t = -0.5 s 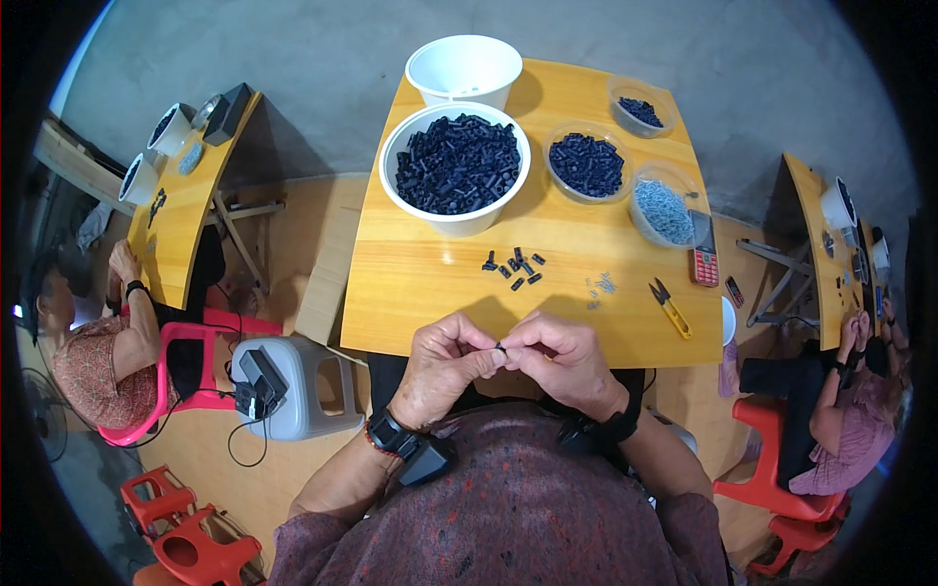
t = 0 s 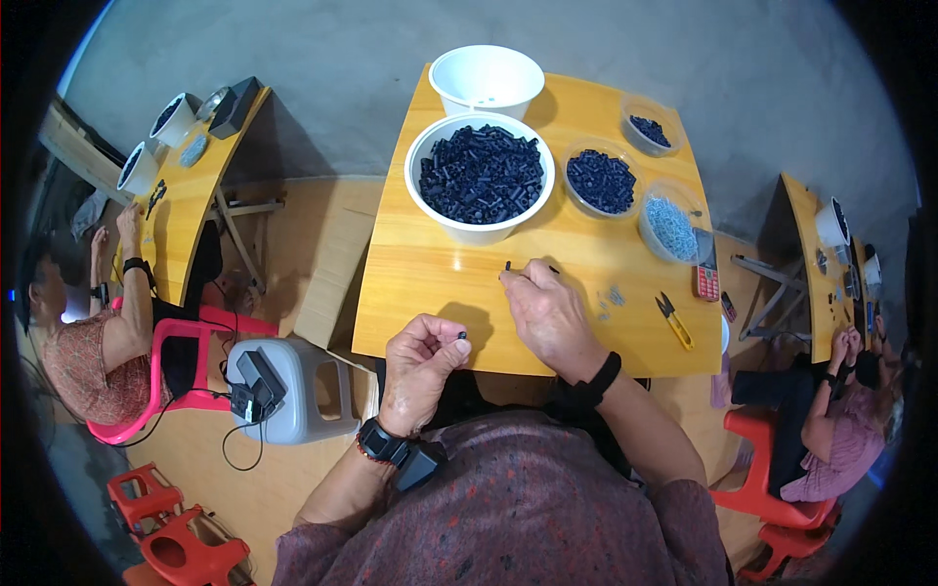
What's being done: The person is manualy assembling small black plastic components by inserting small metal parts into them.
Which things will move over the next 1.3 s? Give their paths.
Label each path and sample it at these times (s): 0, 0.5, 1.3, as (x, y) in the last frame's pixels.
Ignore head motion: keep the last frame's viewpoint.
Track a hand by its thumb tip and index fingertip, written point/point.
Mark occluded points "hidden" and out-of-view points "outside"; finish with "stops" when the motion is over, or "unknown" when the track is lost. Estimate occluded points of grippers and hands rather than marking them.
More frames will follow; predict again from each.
small black plastic component: (462, 335) (455, 334) (506, 346)
left hand: (467, 344)/(459, 334) (458, 341)/(450, 332) (503, 353)/(504, 345)
right hand: (519, 296)/(511, 281) (516, 313)/(517, 314) (527, 335)/(520, 327)

